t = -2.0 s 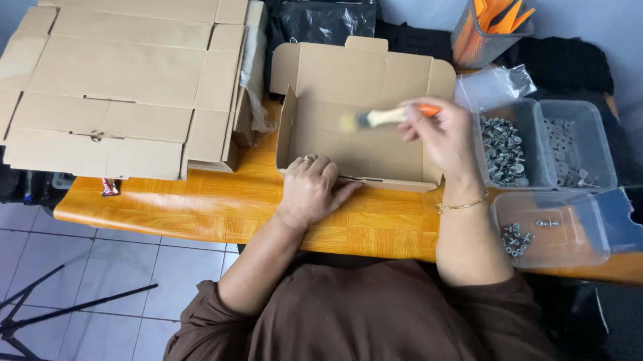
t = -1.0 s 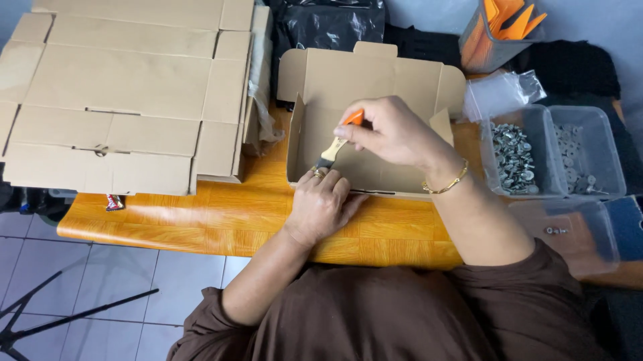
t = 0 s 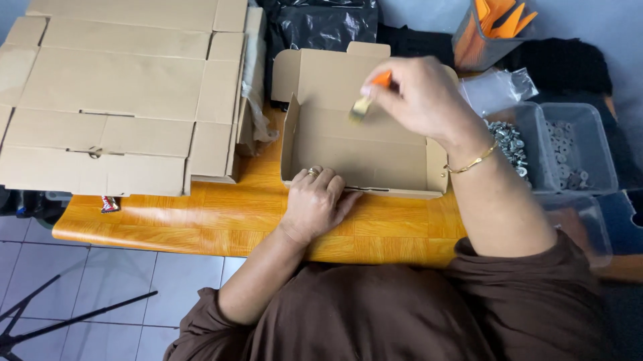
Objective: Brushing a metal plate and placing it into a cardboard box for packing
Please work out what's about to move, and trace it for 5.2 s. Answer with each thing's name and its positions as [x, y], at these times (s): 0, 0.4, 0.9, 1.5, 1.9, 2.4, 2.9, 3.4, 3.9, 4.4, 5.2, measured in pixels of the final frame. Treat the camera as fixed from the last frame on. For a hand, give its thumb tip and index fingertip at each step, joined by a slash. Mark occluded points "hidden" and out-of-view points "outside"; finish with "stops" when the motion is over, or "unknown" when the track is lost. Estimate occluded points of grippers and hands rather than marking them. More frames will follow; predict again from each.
paintbrush with orange-tipped handle: [369, 96] [409, 89] [420, 123] [433, 133] [428, 153] [439, 142] [455, 81] [406, 42] [339, 131] [345, 101] [410, 108]
right hand: [364, 90]/[367, 91] [409, 72]/[412, 76] [416, 109]/[419, 111] [429, 122]/[436, 120] [427, 144]/[432, 142] [437, 135]/[443, 130] [454, 85]/[457, 78] [413, 29]/[416, 32] [337, 117]/[333, 114] [338, 85]/[347, 93] [403, 87]/[410, 92]

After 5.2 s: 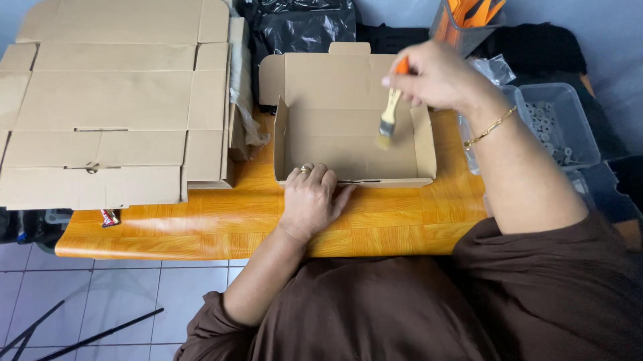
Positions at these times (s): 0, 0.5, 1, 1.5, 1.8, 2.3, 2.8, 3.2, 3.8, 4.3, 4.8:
paintbrush with orange-tipped handle: [393, 100] [409, 123] [415, 112] [419, 68] [383, 137] [370, 122] [388, 99] [363, 134] [394, 41] [372, 91] [374, 82]
right hand: [384, 81]/[391, 85] [396, 111]/[408, 117] [409, 101]/[410, 100] [411, 75]/[412, 67] [382, 132]/[382, 129] [371, 109]/[370, 107] [382, 95]/[383, 92] [364, 120]/[364, 120] [388, 40]/[393, 35] [370, 80]/[373, 75] [375, 73]/[373, 68]

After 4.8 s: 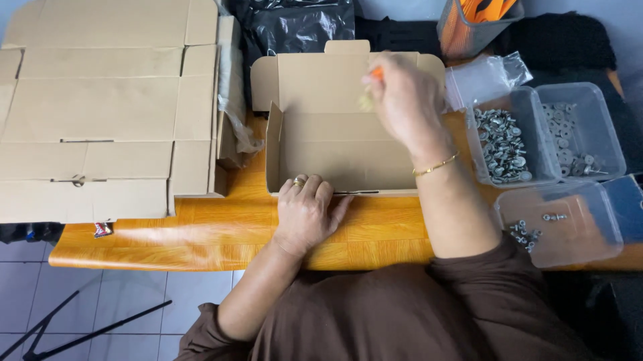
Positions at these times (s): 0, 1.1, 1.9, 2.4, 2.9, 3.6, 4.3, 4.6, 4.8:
paintbrush with orange-tipped handle: [372, 88] [399, 59] [322, 163] [356, 127] [475, 125] [522, 183] [457, 189] stops
open cardboard box: [352, 128] [347, 138] [352, 145] [351, 143] [351, 135] [348, 132] stops
left hand: [347, 197]/[325, 198] [351, 197]/[323, 202] [350, 228]/[285, 179] [340, 194]/[305, 172] [353, 203]/[304, 189] [346, 201]/[311, 189] [341, 203]/[309, 186] [351, 204]/[330, 188] [344, 194]/[331, 187]
right hand: [372, 78]/[371, 72] [394, 57]/[395, 55] [323, 144]/[321, 144] [345, 119]/[353, 117] [484, 135]/[479, 125] [511, 215]/[517, 198] [452, 219]/[464, 200] [407, 206]/[419, 185] [370, 207]/[369, 187]

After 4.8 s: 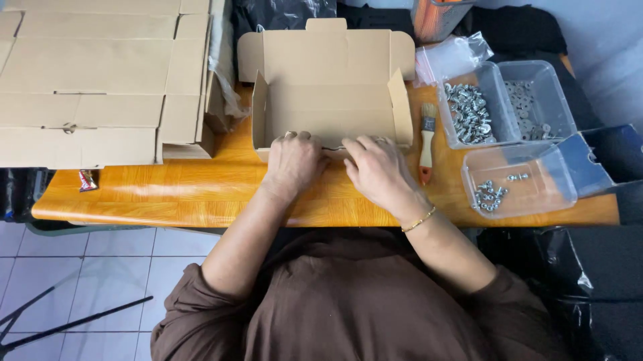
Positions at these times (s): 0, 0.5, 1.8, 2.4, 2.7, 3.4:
left hand: [325, 159]/[313, 152] [326, 157]/[312, 151] [307, 67]/[295, 59] [300, 74]/[291, 69] [298, 76]/[290, 69] [298, 82]/[289, 74]
right hand: [347, 162]/[347, 143] [344, 158]/[353, 153] [401, 9]/[410, 3] [381, 15]/[403, 25] [373, 22]/[398, 30] [371, 31]/[407, 22]

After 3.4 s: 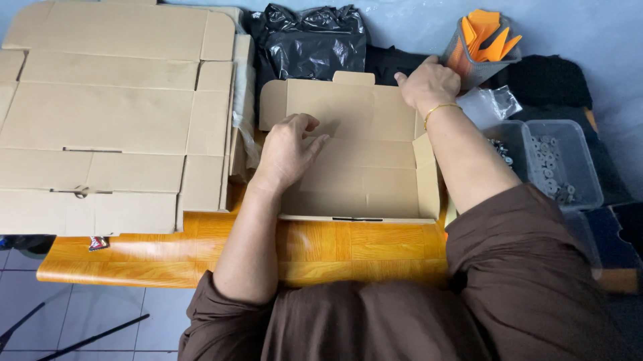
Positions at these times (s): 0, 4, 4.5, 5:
black slotted metal plate: hidden [561, 182] [386, 220] [352, 219]
left hand: [326, 139]/[315, 128] [331, 112]/[316, 95] [330, 168]/[346, 136] [313, 168]/[331, 146]
right hand: [396, 74]/[434, 67] outside [451, 257]/[458, 243] [448, 227]/[475, 202]

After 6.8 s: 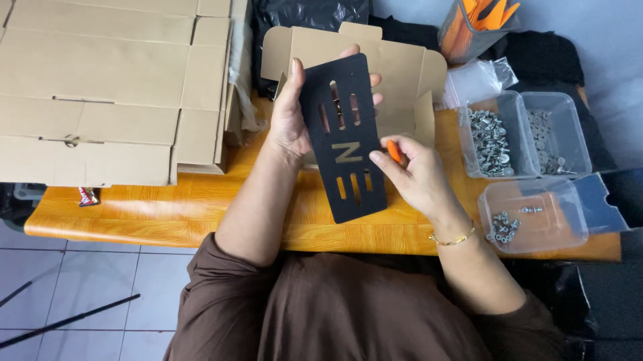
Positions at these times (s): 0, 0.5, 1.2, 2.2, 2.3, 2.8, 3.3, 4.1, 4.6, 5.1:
paintbrush with orange-tipped handle: [396, 154] [438, 129] [421, 173] [381, 196] [392, 186] [359, 187] [349, 181] [399, 184] [409, 138] [397, 87]
left hand: [294, 63]/[357, 51] [293, 59]/[360, 53] [295, 59]/[359, 54] [289, 57]/[356, 51] [288, 58]/[355, 51] [273, 54]/[351, 48] [273, 52]/[350, 49] [282, 52]/[353, 49] [287, 53]/[360, 54] [290, 54]/[356, 55]
right hand: [374, 155]/[376, 150] [455, 123]/[445, 110] [432, 193]/[424, 186] [385, 207]/[385, 207] [402, 194]/[394, 191] [365, 200]/[362, 196] [351, 199]/[351, 194] [419, 206]/[406, 197] [429, 163]/[417, 152] [413, 122]/[399, 107]

